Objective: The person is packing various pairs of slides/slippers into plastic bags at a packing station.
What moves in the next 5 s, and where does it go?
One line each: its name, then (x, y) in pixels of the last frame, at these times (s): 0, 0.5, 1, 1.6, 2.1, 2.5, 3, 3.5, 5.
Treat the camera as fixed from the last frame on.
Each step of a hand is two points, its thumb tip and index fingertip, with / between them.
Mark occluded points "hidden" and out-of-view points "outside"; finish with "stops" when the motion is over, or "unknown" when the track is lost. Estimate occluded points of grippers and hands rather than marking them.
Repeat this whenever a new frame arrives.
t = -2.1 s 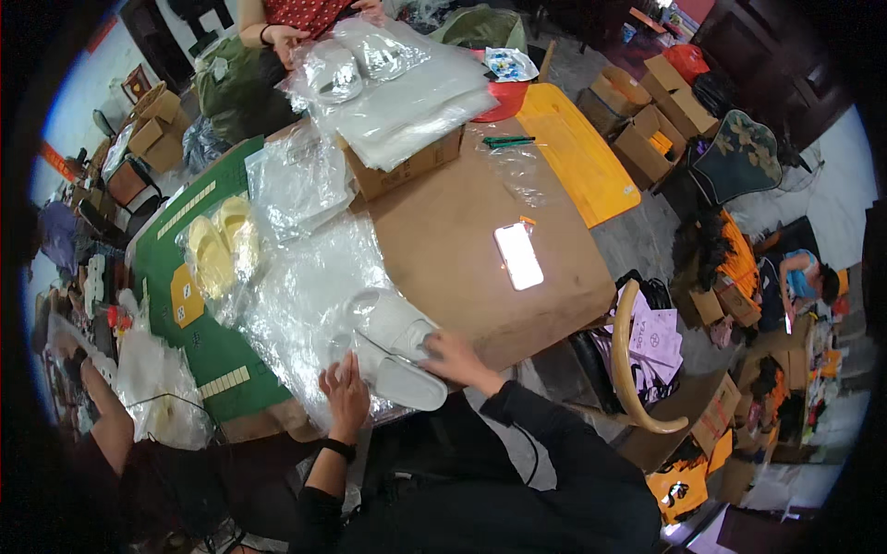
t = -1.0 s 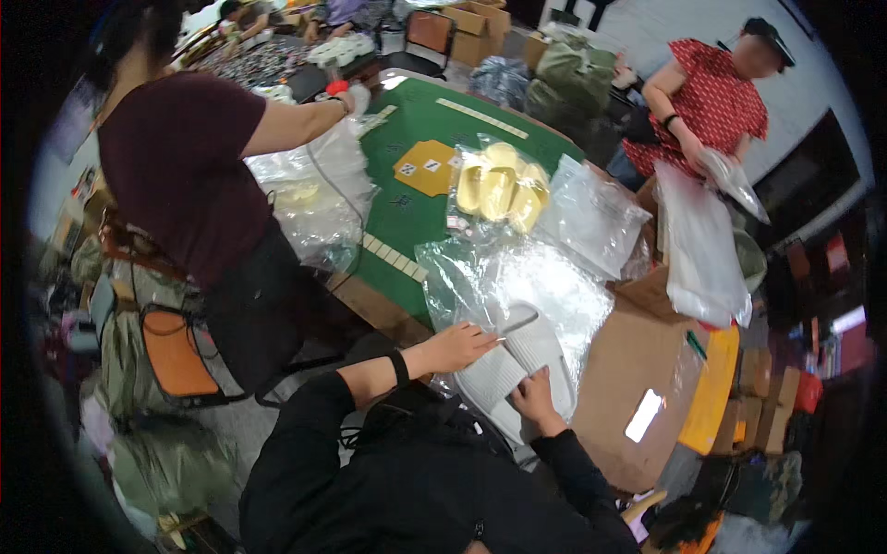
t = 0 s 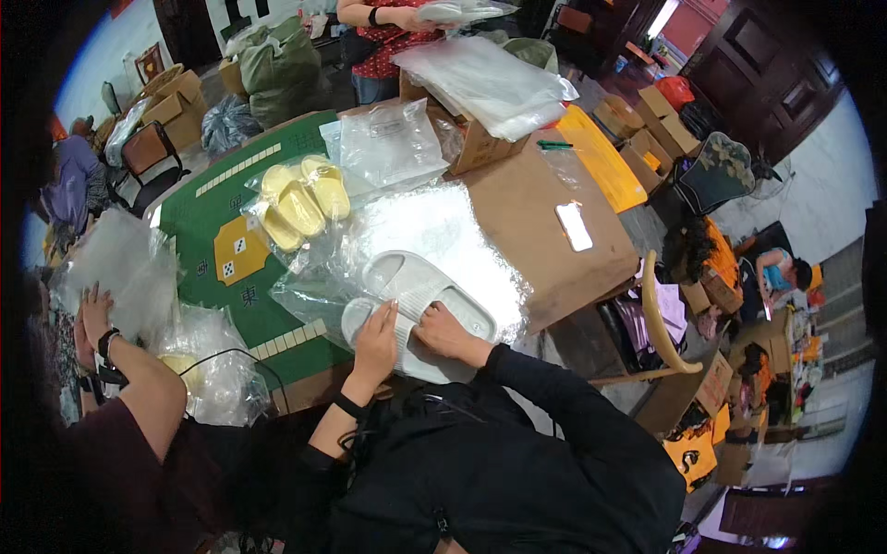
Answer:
pair of gray slides: (416, 313) (391, 259) (345, 249) (330, 320) (257, 189) (251, 245) stops
clear plastic bag: (333, 291) (387, 273) (341, 264) (326, 326) (256, 196) (256, 252) stops
clear plastic bag: hidden hidden hidden (436, 271) (436, 271) (436, 271) (436, 271) (434, 274) (415, 278)
left hand: (391, 332)/(396, 304) (421, 362)/(435, 341) (362, 349)/(346, 320) (348, 345)/(336, 318) (359, 367)/(345, 347) (382, 390)/(371, 368) (382, 387)/(366, 365) (399, 314)/(374, 308) (387, 318)/(361, 296)
right hand: (422, 335)/(422, 330) (394, 284)/(397, 280) (350, 266)/(351, 251) (371, 308)/(329, 287) (301, 234)/(283, 229) (406, 379)/(392, 374) (414, 328)/(407, 306) (466, 306)/(471, 281) (467, 297)/(477, 293)

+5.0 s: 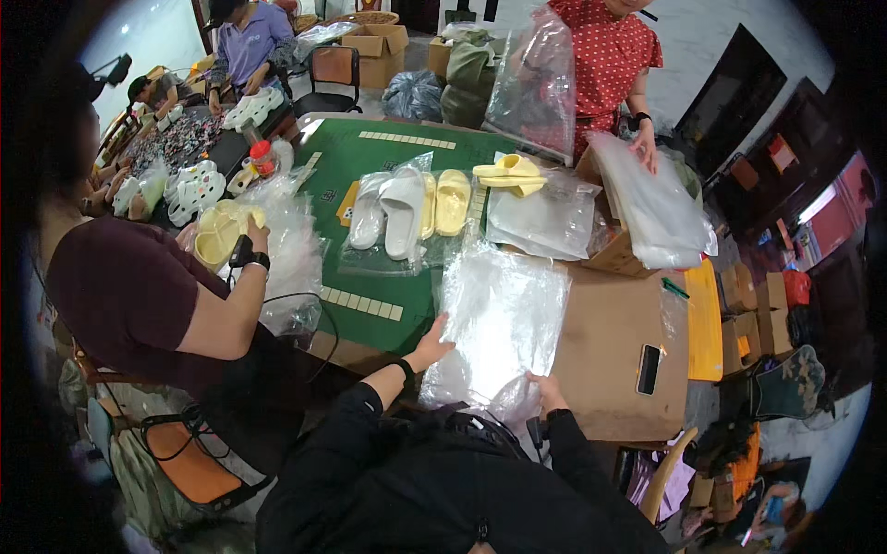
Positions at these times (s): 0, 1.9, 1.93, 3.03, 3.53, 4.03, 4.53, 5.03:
pair of yellow slides: (446, 202) (439, 210) (441, 207) (534, 338) (498, 303) (514, 317) (520, 330) (517, 327)
left hand: (454, 346)/(445, 313) (445, 404)/(460, 387) (447, 404)/(461, 387) (457, 393)/(467, 379) (455, 403)/(470, 398) (450, 403)/(463, 396) (453, 401)/(465, 399) (457, 410)/(459, 383)
right hand: (528, 372)/(537, 374) (462, 224)/(471, 217) (466, 223)/(474, 213) (558, 339)/(560, 324) (525, 317)/(529, 296) (549, 331)/(552, 312) (546, 354)/(553, 345) (499, 333)/(507, 320)

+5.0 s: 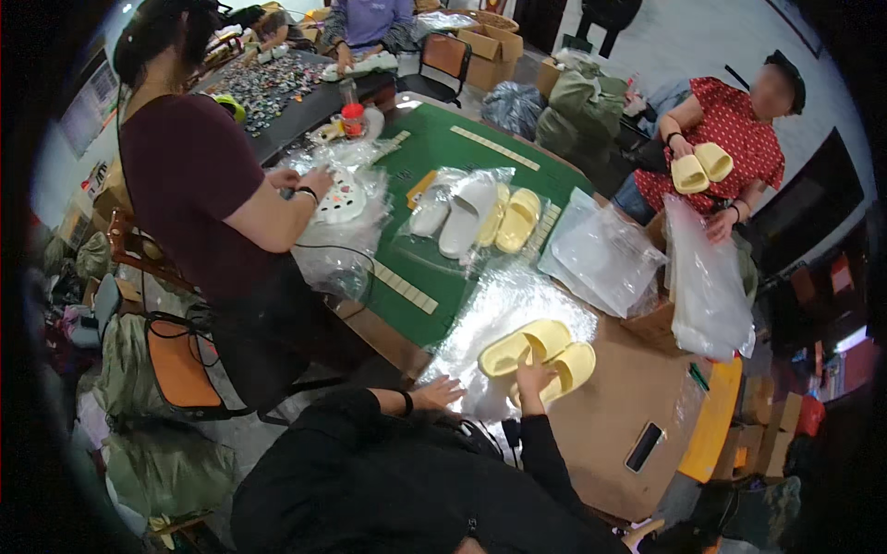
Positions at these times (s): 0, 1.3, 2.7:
pair of yellow slides: (538, 360) (526, 409) (509, 333)
left hand: (451, 417)/(463, 392) (494, 375)/(517, 350) (459, 393)/(477, 372)
right hand: (519, 359)/(531, 350) (526, 410)/(529, 406) (463, 408)/(465, 399)

